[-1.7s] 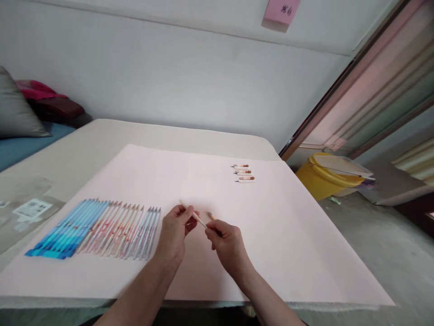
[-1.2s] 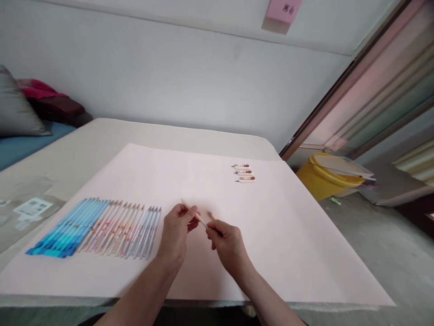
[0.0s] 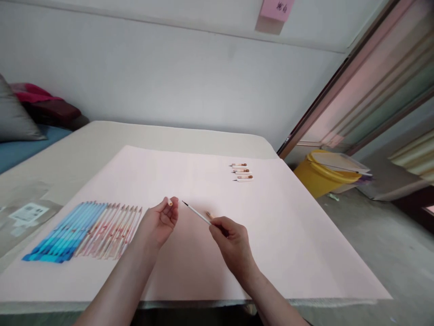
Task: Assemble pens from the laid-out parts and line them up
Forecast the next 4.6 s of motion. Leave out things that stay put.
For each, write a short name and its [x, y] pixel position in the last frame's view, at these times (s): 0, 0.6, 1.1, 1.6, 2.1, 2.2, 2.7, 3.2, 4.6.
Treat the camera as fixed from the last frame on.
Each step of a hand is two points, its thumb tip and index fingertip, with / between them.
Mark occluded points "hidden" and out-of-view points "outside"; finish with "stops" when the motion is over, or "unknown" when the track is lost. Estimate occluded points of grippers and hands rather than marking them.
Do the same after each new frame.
pale pink pen front section: [170, 203] [171, 201] [199, 211] [184, 205] [187, 214] [191, 214] [174, 205] [161, 202] [170, 199]
white ink refill: [197, 213] [202, 208] [211, 204] [208, 205] [211, 201] [211, 201] [207, 200] [195, 212] [195, 212]
left hand: [169, 199]/[169, 198] [171, 201]/[172, 199] [203, 213]/[203, 212] [187, 205]/[184, 207] [202, 216]/[198, 213] [205, 216]/[202, 214] [191, 205]/[188, 206] [178, 199]/[173, 199] [181, 197]/[181, 196]
right hand: [212, 226]/[210, 232] [214, 222]/[213, 228] [208, 215]/[211, 217] [207, 216]/[209, 216] [211, 214]/[213, 216] [211, 214]/[213, 216] [214, 215]/[213, 219] [213, 223]/[207, 227] [205, 223]/[203, 225]

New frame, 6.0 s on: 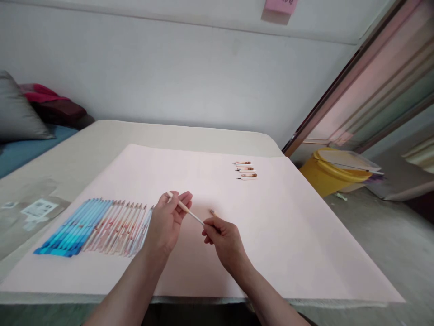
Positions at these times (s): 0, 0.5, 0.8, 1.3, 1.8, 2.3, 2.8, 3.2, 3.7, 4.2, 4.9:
pale pink pen front section: [177, 201] [191, 206] [191, 206] [190, 208] [176, 200] stops
white ink refill: [195, 216] [202, 218] [202, 218] [202, 221] [190, 210] stops
peach pen barrel with brown top: [214, 214] [214, 214] [214, 214] [214, 214] [214, 214] [214, 219] [213, 219] [213, 219] [213, 218] [210, 216] [208, 223]
left hand: [178, 194]/[178, 196] [197, 205]/[200, 209] [199, 206]/[202, 211] [200, 210]/[202, 214] [184, 202]/[183, 203] [183, 201]/[183, 202] [185, 202]/[185, 202] [184, 201]/[184, 202] stops
right hand: [206, 226]/[202, 229] [208, 224]/[208, 227] [207, 224]/[208, 226] [206, 226]/[208, 226] [227, 214]/[228, 217] [225, 220]/[225, 224] [222, 213]/[219, 211] [214, 210]/[210, 212] [226, 214]/[226, 214] [221, 217]/[218, 215] [219, 218]/[213, 211]

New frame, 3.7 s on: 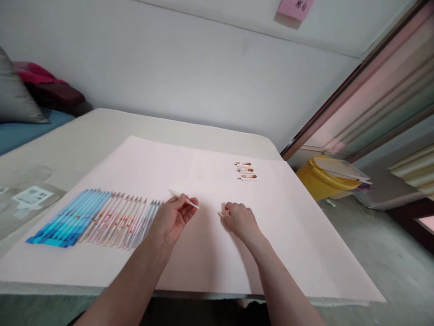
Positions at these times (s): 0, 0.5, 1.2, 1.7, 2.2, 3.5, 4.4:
peach pen barrel with brown top: [222, 216] [219, 214] [217, 220] [221, 222] [221, 223] [218, 219] [209, 210]
right hand: [227, 213]/[226, 213] [221, 215]/[219, 213] [220, 216]/[213, 208] [225, 219]/[220, 210] [224, 219]/[217, 208] [223, 211]/[222, 209] [213, 215]/[212, 216]

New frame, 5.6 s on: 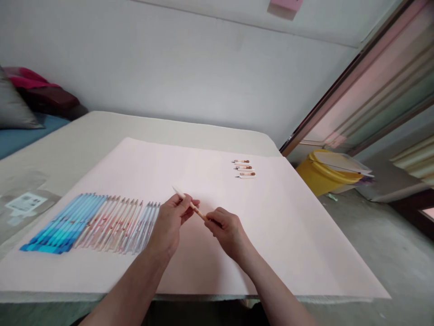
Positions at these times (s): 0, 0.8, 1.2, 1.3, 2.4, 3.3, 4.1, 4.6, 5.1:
pale pink pen front section: [181, 195] [182, 193] [183, 193] [185, 192] [181, 193] [184, 194] [181, 194] [191, 200] [165, 218]
peach pen barrel with brown top: [202, 216] [202, 214] [203, 213] [201, 214] [196, 215] [195, 221] [192, 223] [199, 238] [163, 249]
left hand: [190, 196]/[193, 200] [191, 196]/[195, 199] [193, 196]/[197, 199] [194, 196]/[197, 200] [190, 196]/[188, 195] [188, 197]/[184, 189] [186, 196]/[182, 190] [197, 202]/[192, 195] [228, 252]/[241, 247]
right hand: [208, 221]/[206, 226] [206, 218]/[205, 222] [205, 219]/[205, 225] [204, 218]/[203, 229] [200, 222]/[199, 232] [198, 223]/[193, 232] [193, 244]/[194, 223] [200, 228]/[202, 224] [156, 244]/[159, 236]

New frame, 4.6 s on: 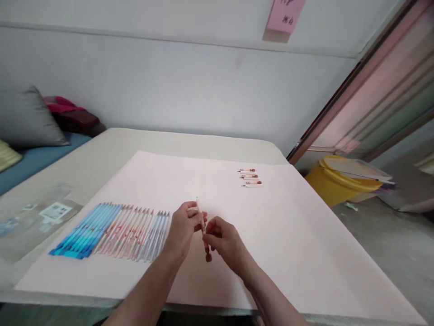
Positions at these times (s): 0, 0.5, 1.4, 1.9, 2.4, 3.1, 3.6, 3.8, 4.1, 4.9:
pale pink pen front section: [199, 209] [174, 226] [168, 224] [170, 223] stops
peach pen barrel with brown top: [207, 246] [173, 257] [161, 252] [162, 251] stops
peach pen barrel with brown top: [254, 182] [254, 182] [254, 182] [254, 182] [254, 182] [253, 183] [244, 195] [228, 209] [209, 225] [214, 222]
white ink refill: [250, 186] [250, 186] [250, 186] [250, 186] [250, 186] [247, 185] [242, 192] [229, 205] [214, 219] [220, 220]
left hand: [204, 211]/[199, 204] [235, 260]/[248, 256] [237, 263]/[239, 266] [247, 271]/[249, 273] [246, 263]/[249, 265] [240, 245]/[250, 248] [240, 245]/[250, 248] [244, 250]/[250, 252] [245, 255]/[246, 252] [179, 218]/[177, 223]
right hand: [208, 236]/[210, 233] [167, 251]/[169, 243] [185, 242]/[185, 242] [164, 267]/[166, 258] [190, 249]/[188, 244] [253, 186]/[250, 183] [254, 193]/[248, 190] [235, 211]/[232, 208] [218, 225]/[217, 226] [232, 227]/[230, 221]

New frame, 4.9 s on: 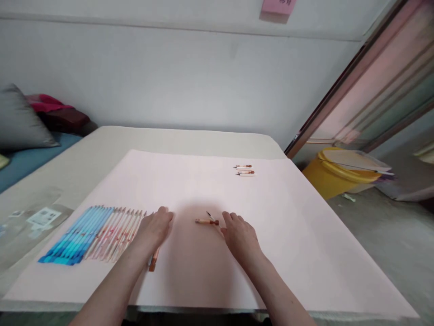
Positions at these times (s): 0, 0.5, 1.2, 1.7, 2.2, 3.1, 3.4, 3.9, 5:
peach pen barrel with brown top: [207, 222] [207, 222] [207, 222] [201, 216] [202, 213] [198, 211] stops
white ink refill: [213, 220] [213, 220] [214, 220] [216, 223] [214, 210] [176, 205] [179, 207] [195, 224] [217, 253]
pale pink pen front section: [220, 231] [220, 231] [220, 231] [220, 231] [220, 231] [220, 231] [220, 231] [221, 223] [232, 217]
left hand: [171, 220]/[170, 224] [176, 219]/[177, 222] [192, 221]/[194, 221] [196, 215]/[198, 216] [204, 210]/[205, 211] [178, 202]/[174, 203] [181, 205]/[176, 205] [198, 219]/[195, 220] [222, 245]/[220, 247]
right hand: [225, 227]/[223, 220] [224, 225]/[221, 223] [224, 228]/[224, 227] [229, 228]/[226, 228] [223, 222]/[221, 224] [224, 226]/[225, 226] [224, 228]/[223, 227] [226, 226]/[222, 227] [225, 213]/[226, 213]

